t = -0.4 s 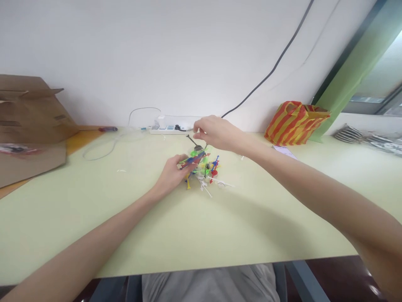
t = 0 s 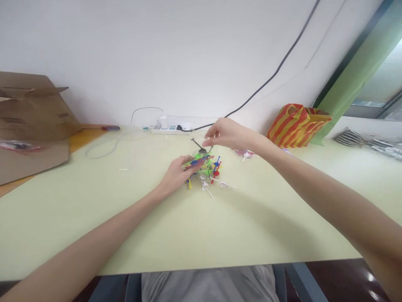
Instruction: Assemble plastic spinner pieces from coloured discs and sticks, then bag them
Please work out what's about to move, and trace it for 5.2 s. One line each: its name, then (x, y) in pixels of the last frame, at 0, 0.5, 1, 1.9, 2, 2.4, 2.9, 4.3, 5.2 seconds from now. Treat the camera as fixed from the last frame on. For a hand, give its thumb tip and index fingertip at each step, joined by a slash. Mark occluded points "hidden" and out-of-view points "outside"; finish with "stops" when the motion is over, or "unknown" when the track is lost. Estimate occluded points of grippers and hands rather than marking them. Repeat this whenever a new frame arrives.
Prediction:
clear plastic bag: (203, 146) (200, 137) (203, 112) (138, 140) (138, 146) (143, 147) (146, 150) (158, 148) (141, 152)
small clear bag of red spinner pieces: (246, 154) (246, 154) (246, 154) (246, 154) (246, 154) (246, 154) (245, 154) (246, 154) (254, 150)
left hand: (201, 165)/(199, 164) (200, 165)/(194, 165) (206, 172)/(201, 153) (143, 134)/(128, 131) (142, 139)/(122, 130) (153, 154)/(150, 147) (155, 157)/(152, 151) (147, 159)/(159, 152) (165, 149)/(172, 144)
right hand: (204, 145)/(208, 146) (208, 124)/(208, 132) (218, 90)/(211, 101) (248, 154)/(235, 147) (255, 151)/(244, 143) (251, 155)/(246, 144) (245, 158)/(242, 155) (246, 158)/(243, 155) (255, 145)/(254, 150)

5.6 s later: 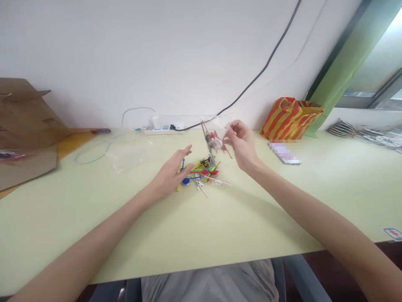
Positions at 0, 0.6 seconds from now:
small clear bag of red spinner pieces: (217, 137) (207, 114)
left hand: (193, 165)/(194, 146) (201, 176)/(196, 155)
right hand: (225, 127)/(229, 133) (208, 124)/(217, 125)

